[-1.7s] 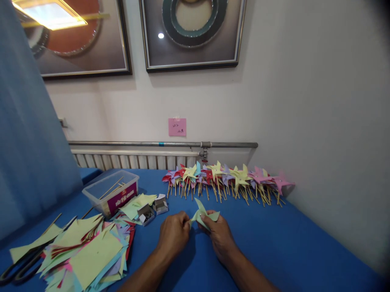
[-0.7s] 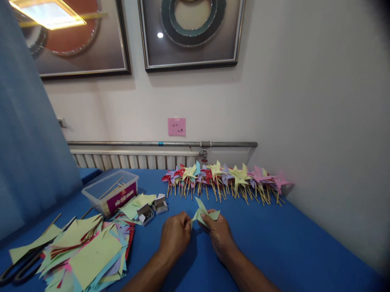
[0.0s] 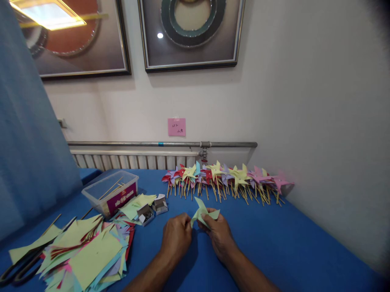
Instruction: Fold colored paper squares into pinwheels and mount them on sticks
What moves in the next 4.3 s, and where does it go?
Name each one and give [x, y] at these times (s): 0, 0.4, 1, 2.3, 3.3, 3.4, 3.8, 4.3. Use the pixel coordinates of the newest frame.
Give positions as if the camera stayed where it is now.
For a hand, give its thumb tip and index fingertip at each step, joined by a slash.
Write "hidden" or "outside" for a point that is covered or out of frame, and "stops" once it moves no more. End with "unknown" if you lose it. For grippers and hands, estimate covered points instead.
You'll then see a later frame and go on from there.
light green paper pinwheel on a stick: [203, 213] [202, 212] [203, 211] [182, 195] [183, 194] [183, 194] [187, 192] [186, 191]
left hand: [187, 222]/[191, 228] [187, 223]/[191, 227] [187, 229]/[189, 232] [185, 209]/[182, 214] [181, 207]/[179, 213] [181, 207]/[179, 213] [192, 218]/[188, 224] [193, 217]/[188, 223]
right hand: [200, 211]/[203, 210] [200, 211]/[204, 210] [201, 209]/[206, 208] [191, 233]/[191, 236] [191, 232]/[191, 234] [191, 232]/[192, 234] [191, 229]/[193, 232] [191, 227]/[193, 233]

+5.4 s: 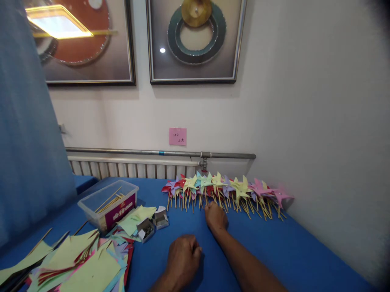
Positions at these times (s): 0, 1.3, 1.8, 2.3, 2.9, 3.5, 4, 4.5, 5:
pale yellow pinwheel paper: [93, 275] [93, 275] [93, 275] [93, 275] [93, 275] [93, 275] [89, 280] [115, 250] [193, 234]
left hand: [196, 248]/[198, 253] [190, 243]/[193, 251] [189, 242]/[191, 250] [190, 243]/[191, 250] [191, 249]/[191, 252] outside outside [110, 238]/[109, 243] [182, 228]/[178, 227]
right hand: [207, 205]/[206, 208] [200, 249]/[195, 253] [202, 250]/[199, 255] [202, 249]/[199, 254] [202, 246]/[199, 244] [198, 247]/[195, 247] [199, 246]/[196, 250] [197, 248]/[195, 250] [190, 254]/[184, 230]

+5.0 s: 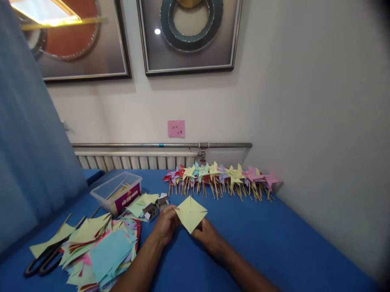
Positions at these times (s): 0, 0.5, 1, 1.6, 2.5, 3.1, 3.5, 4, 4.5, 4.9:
pale yellow pinwheel paper: [191, 214] [191, 211] [194, 219] [195, 222] [198, 222] [198, 220] stops
left hand: [181, 210]/[178, 210] [183, 208]/[180, 211] [185, 208]/[183, 213] [188, 212]/[186, 215] [189, 219]/[193, 226] [187, 219]/[193, 218] [185, 233]/[197, 222] [189, 224]/[193, 217] [190, 221]/[193, 222] [193, 222]/[194, 221]
right hand: [188, 229]/[183, 211] [196, 210]/[191, 208] unknown

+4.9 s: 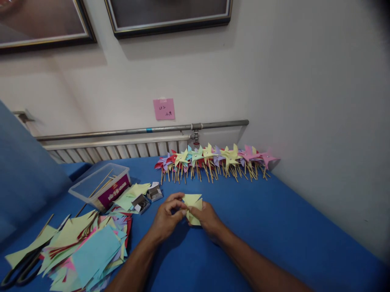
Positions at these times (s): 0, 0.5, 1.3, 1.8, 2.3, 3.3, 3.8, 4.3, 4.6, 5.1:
pale yellow pinwheel paper: [193, 208] [191, 207] [190, 209] [188, 207] [188, 209] [181, 205] [184, 205] stops
left hand: [185, 211]/[187, 210] [185, 211]/[186, 214] [183, 210]/[184, 214] [189, 208]/[184, 214] [188, 208]/[183, 213] [181, 205]/[177, 209] [183, 205]/[178, 211] [183, 204]/[178, 210] [187, 206]/[180, 213] [189, 205]/[181, 213]
right hand: [185, 206]/[183, 203] [185, 209]/[183, 209] [184, 209]/[184, 211] [185, 208]/[184, 209] [184, 208]/[182, 203] [186, 206]/[186, 210] [186, 205]/[186, 205] [186, 207]/[186, 211] [186, 207]/[187, 210] [187, 209]/[188, 204]

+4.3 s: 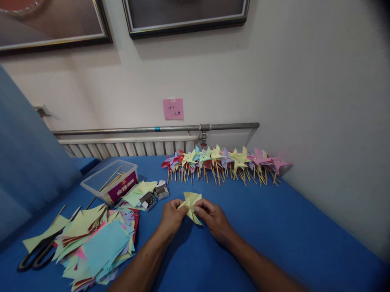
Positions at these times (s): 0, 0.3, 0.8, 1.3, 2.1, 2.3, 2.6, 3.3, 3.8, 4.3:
right hand: [195, 207]/[194, 211] [194, 208]/[195, 211] [194, 209]/[196, 204] [194, 208]/[194, 200] [201, 200]/[197, 197] [199, 203]/[197, 193] [196, 203]/[199, 193] [197, 200]/[193, 206] [193, 205]/[196, 203] unknown

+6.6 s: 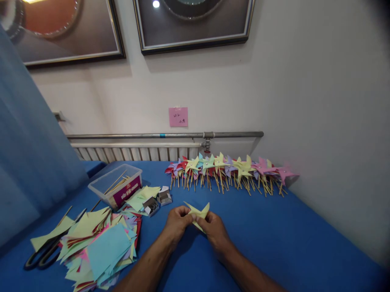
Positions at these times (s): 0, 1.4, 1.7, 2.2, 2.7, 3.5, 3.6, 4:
left hand: [199, 214]/[192, 217] [150, 204]/[153, 207] [151, 203]/[153, 207] [151, 203]/[152, 207] [150, 205]/[153, 208] [150, 204]/[152, 208] stops

